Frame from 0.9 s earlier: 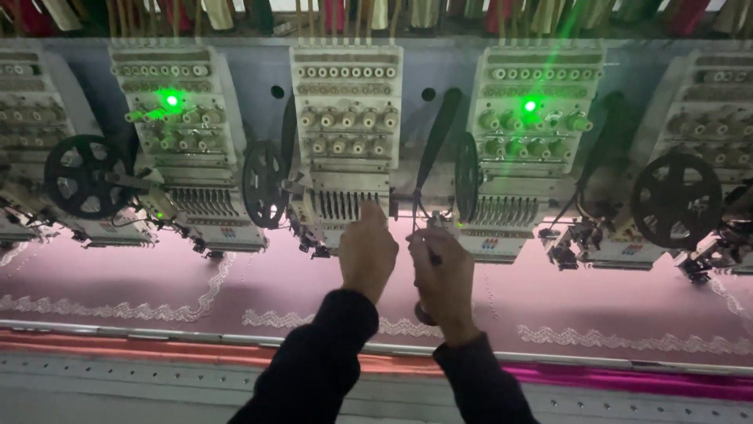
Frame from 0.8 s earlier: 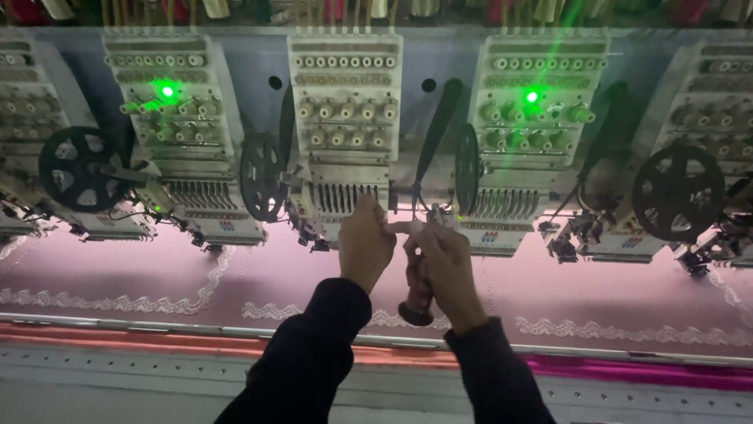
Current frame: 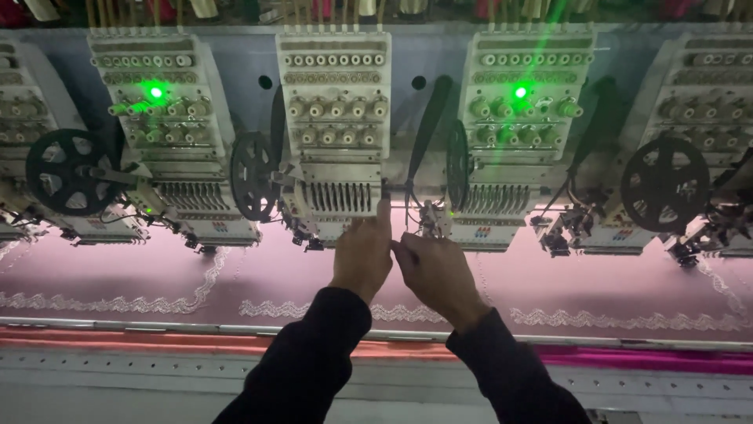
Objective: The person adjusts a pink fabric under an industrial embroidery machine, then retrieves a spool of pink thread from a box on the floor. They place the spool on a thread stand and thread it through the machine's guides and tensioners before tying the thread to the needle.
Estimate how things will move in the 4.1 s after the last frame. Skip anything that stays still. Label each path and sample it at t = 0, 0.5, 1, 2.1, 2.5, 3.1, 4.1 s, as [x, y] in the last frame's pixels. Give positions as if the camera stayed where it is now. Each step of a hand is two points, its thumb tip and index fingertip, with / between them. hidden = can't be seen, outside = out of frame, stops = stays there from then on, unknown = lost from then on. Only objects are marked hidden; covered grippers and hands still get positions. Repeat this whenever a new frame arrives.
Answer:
left hand: [385, 245]/[386, 217] [381, 379]/[396, 304] outside unknown
right hand: [399, 249]/[407, 260] [409, 381]/[427, 395] outside unknown

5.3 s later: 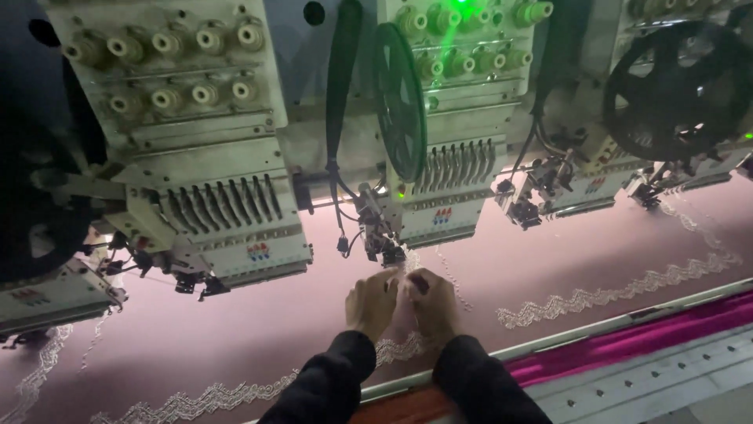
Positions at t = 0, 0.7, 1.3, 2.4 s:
thin pale thread strand: [402, 276] [413, 255] [413, 267] [394, 245]
left hand: [395, 278]/[398, 272] [412, 255]/[411, 253] [402, 297]/[412, 295] [390, 242]/[392, 246]
right hand: [407, 284]/[406, 279] [417, 269]/[416, 263] [419, 269]/[407, 265] [400, 254]/[394, 256]

